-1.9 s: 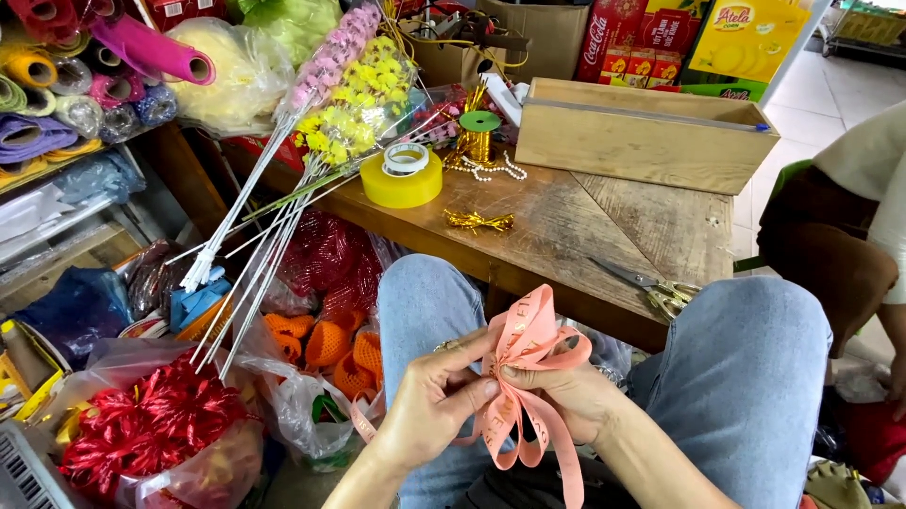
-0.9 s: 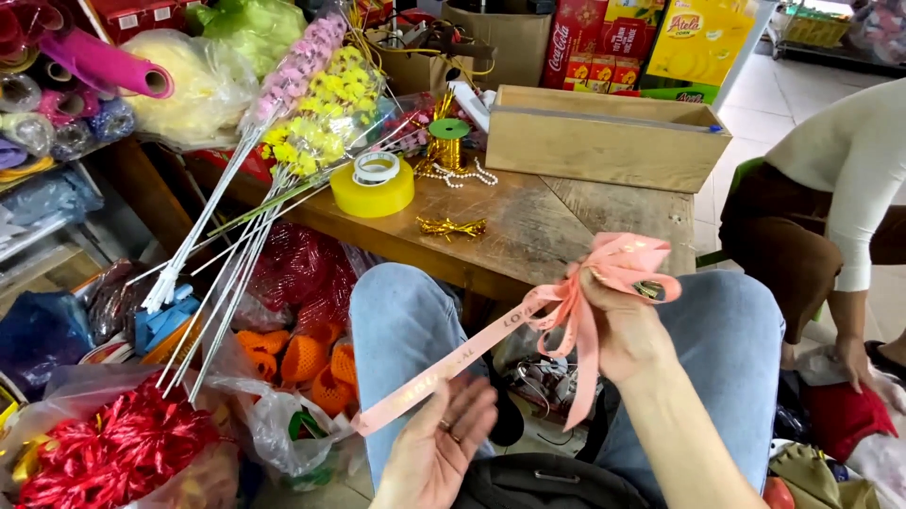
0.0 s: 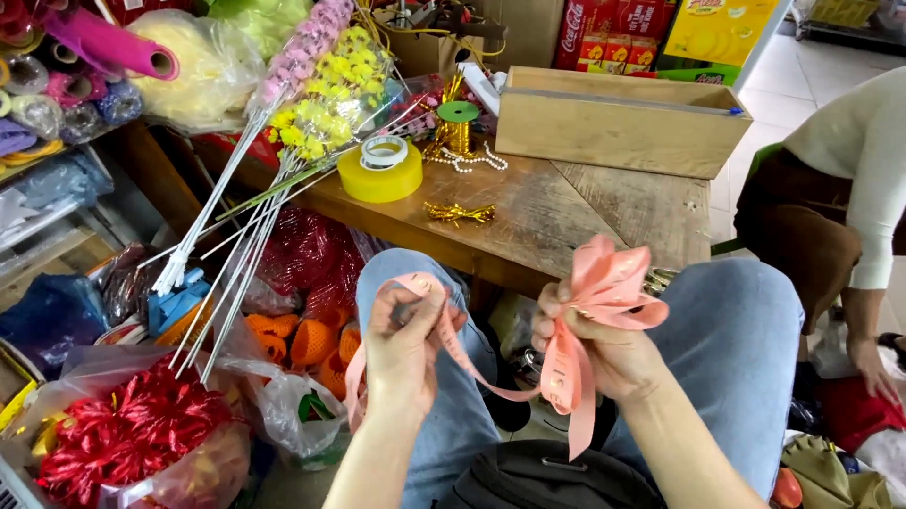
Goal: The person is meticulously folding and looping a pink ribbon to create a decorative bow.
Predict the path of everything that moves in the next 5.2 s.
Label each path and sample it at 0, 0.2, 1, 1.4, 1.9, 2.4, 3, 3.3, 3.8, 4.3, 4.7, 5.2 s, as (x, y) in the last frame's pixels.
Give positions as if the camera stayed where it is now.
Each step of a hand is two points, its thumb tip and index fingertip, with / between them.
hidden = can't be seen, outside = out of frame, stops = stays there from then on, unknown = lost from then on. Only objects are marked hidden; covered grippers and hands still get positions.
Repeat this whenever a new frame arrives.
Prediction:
pink ribbon bow: (580, 314) (546, 327) (514, 353) (507, 355) (506, 355) (505, 355) (508, 359) (528, 348) (599, 347) (574, 321) (523, 333) (505, 342)
left hand: (435, 296)/(413, 301) (442, 305)/(432, 303) (465, 363)/(458, 317) (470, 368)/(464, 320) (479, 371)/(472, 317) (481, 373)/(479, 319) (487, 378)/(489, 327) (453, 344)/(452, 306) (437, 363)/(454, 334) (439, 347)/(464, 336) (449, 354)/(459, 307) (468, 367)/(471, 317)
right hand: (564, 319)/(566, 300) (523, 329)/(521, 319) (499, 350)/(494, 339) (494, 360)/(487, 346) (490, 358)/(485, 345) (488, 358)/(481, 347) (490, 364)/(486, 351) (520, 374)/(498, 351) (650, 330)/(613, 332) (560, 326)/(558, 307) (504, 332)/(507, 318) (485, 348)/(482, 313)

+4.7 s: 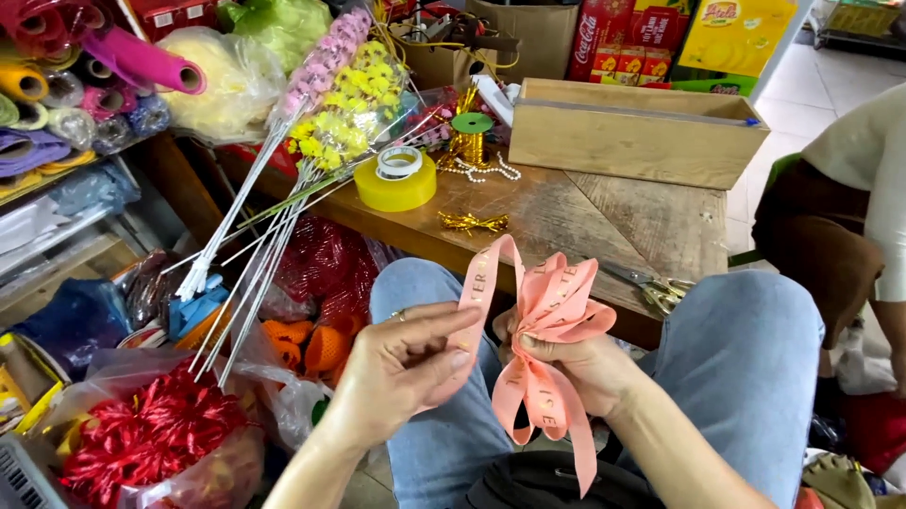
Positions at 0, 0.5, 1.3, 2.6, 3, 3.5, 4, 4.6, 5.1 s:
pink ribbon bow: (538, 342) (519, 351) (518, 355) (630, 316) (572, 337) (534, 355) (526, 360) stops
left hand: (465, 361)/(475, 315) (483, 375)/(486, 325) (490, 377)/(495, 323) (406, 319)/(421, 326) (463, 317)/(448, 293) (472, 353)/(474, 316) (495, 369)/(494, 323) (493, 370)/(495, 321) (489, 375)/(501, 325)
right hand: (518, 341)/(522, 327) (500, 356)/(497, 322) (498, 358)/(493, 349) (627, 320)/(631, 300) (549, 337)/(556, 315) (515, 352)/(514, 338) (509, 359)/(501, 344) stops

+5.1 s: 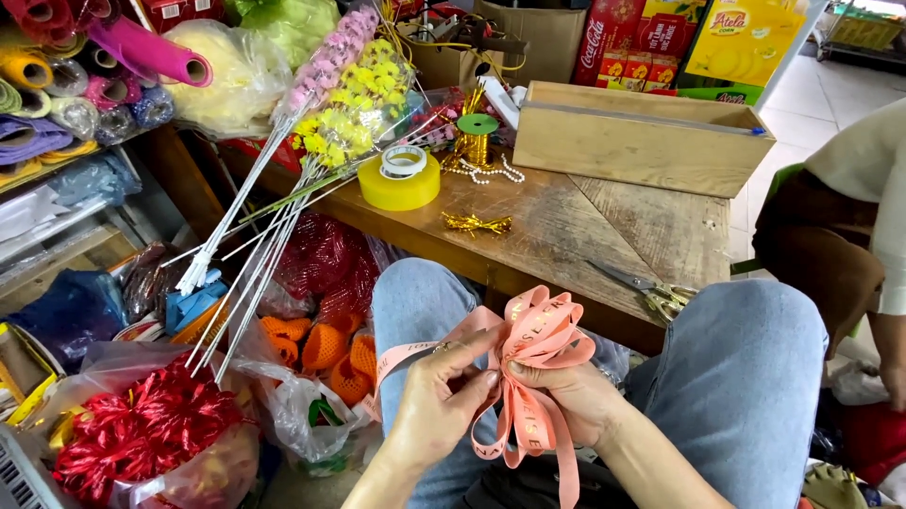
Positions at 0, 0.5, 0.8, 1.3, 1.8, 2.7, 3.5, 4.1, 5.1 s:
pink ribbon bow: (527, 368) (529, 374) (531, 363) (525, 353) (514, 358) (445, 269) (427, 215) (426, 229) (404, 217)
left hand: (493, 378)/(506, 328) (501, 380)/(518, 333) (498, 375)/(503, 318) (514, 351)/(501, 346) (504, 357)/(493, 350) (428, 271)/(414, 273) (417, 215)/(414, 217) (414, 236)/(407, 242) (395, 214)/(392, 214)
right hand: (508, 366)/(508, 348) (513, 374)/(503, 366) (513, 364)/(506, 354) (513, 350)/(516, 333) (502, 353)/(514, 320) (558, 283)/(542, 260) (505, 171)/(501, 170) (497, 155)/(499, 160) (533, 206)/(544, 219)

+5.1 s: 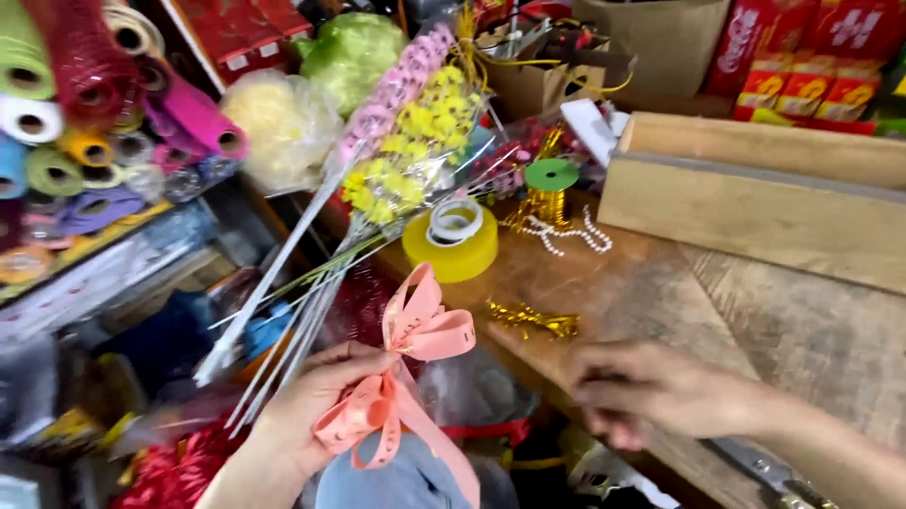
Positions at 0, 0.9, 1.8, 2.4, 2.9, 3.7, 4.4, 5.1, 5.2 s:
pink ribbon bow: (399, 365) outside outside (344, 504) (332, 492) (362, 460) (388, 454) (427, 455) (427, 459)
single gold twist tie: hidden outside outside outside outside (420, 465) (375, 468) (429, 447) (426, 450)
left hand: (388, 361)/(384, 362) outside outside outside outside (347, 462)/(351, 438) (375, 463)/(385, 439) (428, 468)/(420, 442) (426, 466)/(411, 454)
right hand: (574, 389)/(590, 412) outside/(383, 481) outside outside outside outside/(411, 449) (382, 506)/(382, 498) (437, 428)/(435, 421) (437, 435)/(436, 424)

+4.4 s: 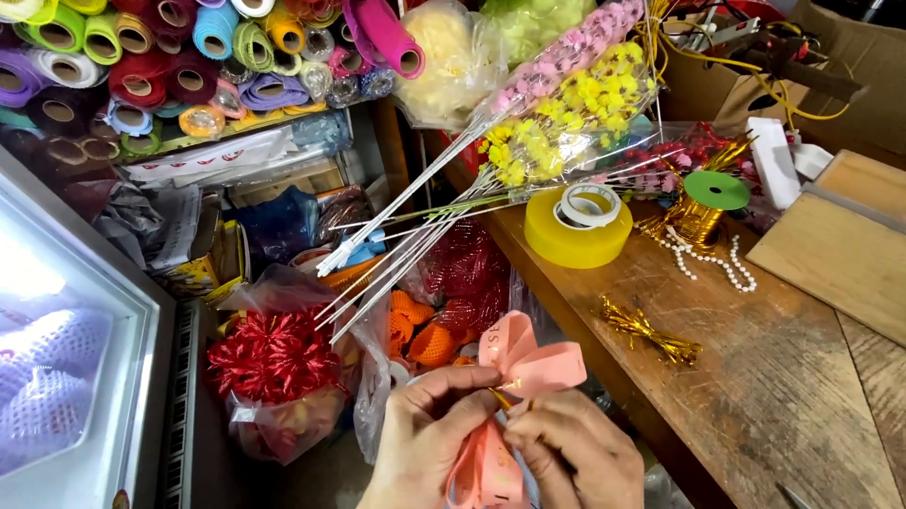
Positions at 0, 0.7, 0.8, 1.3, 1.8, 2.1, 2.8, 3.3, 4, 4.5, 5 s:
pink ribbon bow: (507, 393) (540, 409) (537, 412) (584, 450) (518, 392) (531, 409) (523, 407) (526, 423) (538, 391) (587, 415) (580, 396)
single gold twist tie: (503, 400) (544, 403) (538, 404) (557, 366) (554, 392) (548, 413) (535, 406) (587, 458) (530, 385) (586, 418) (581, 392)
left hand: (495, 396)/(505, 378) (540, 421)/(535, 396) (538, 419)/(525, 402) (528, 431)/(529, 460) (515, 391)/(503, 381) (529, 411)/(502, 404) (511, 408)/(497, 401) (517, 422)/(522, 387) (535, 393)/(524, 385) (556, 381)/(544, 356) (528, 347)/(549, 334)
right hand: (519, 435)/(514, 428) (558, 389)/(556, 382) (551, 396)/(551, 386) (551, 402)/(567, 388) (573, 407)/(637, 336) (546, 416)/(545, 405) (552, 421)/(543, 403) (563, 441)/(539, 413) (623, 386)/(614, 375) (622, 401)/(611, 394) (627, 381)/(628, 401)

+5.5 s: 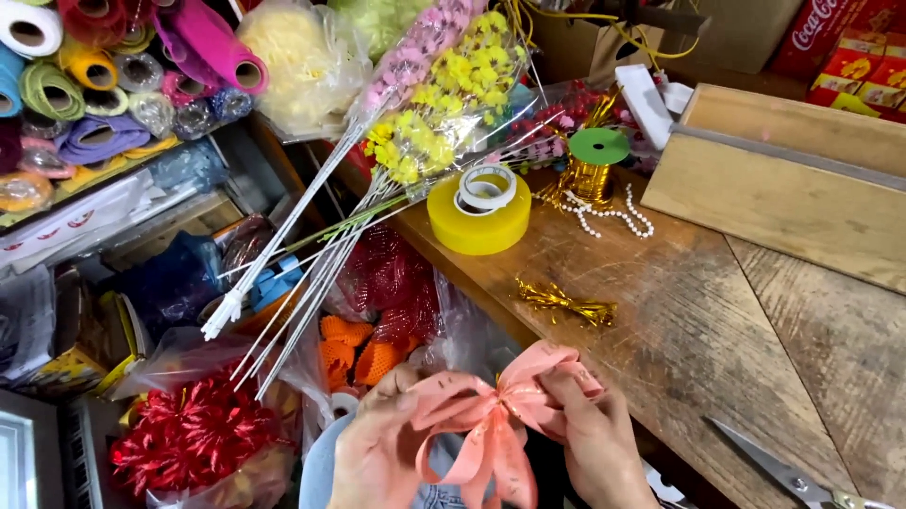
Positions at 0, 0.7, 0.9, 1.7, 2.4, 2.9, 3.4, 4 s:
pink ribbon bow: (498, 402) (480, 389) (479, 389) (525, 403) (515, 417) (483, 359) (496, 376) (545, 382)
single gold twist tie: (498, 396) hidden hidden (526, 403) (496, 369) (476, 347) (492, 379) (546, 383)
left hand: (414, 398)/(417, 408) (479, 389)/(478, 372) (472, 391)/(476, 374) (490, 416)/(469, 399) (517, 430)/(511, 426) (477, 366)/(480, 357) (494, 394)/(482, 425) (483, 407)/(502, 391)
right hand: (546, 367)/(535, 381) (503, 431)/(493, 351) (515, 409)/(522, 365) (552, 376)/(551, 372) (567, 371)/(565, 330) (528, 396)/(543, 339) (563, 362)/(527, 346) (581, 357)/(575, 358)

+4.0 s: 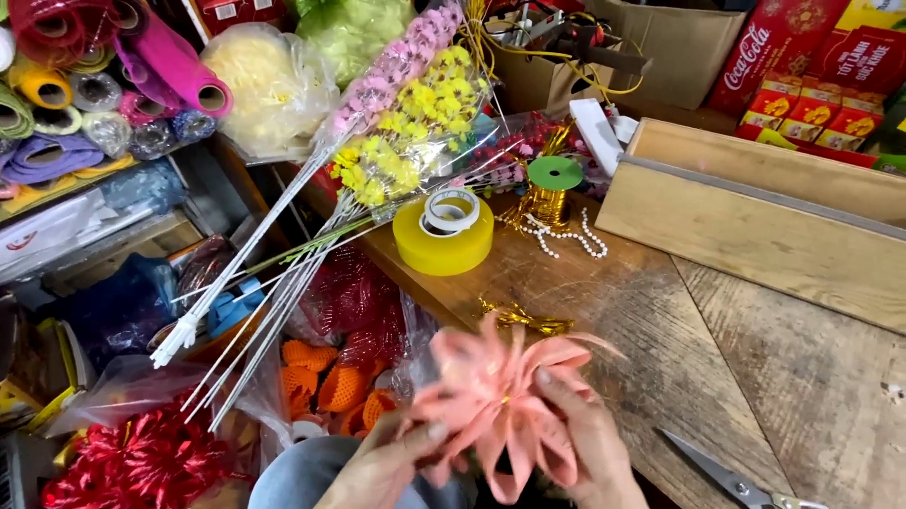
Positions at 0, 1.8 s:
pink ribbon bow: (504, 402) (550, 436)
single gold twist tie: (505, 402) (550, 435)
right hand: (539, 376)/(533, 377) (605, 406)/(606, 412)

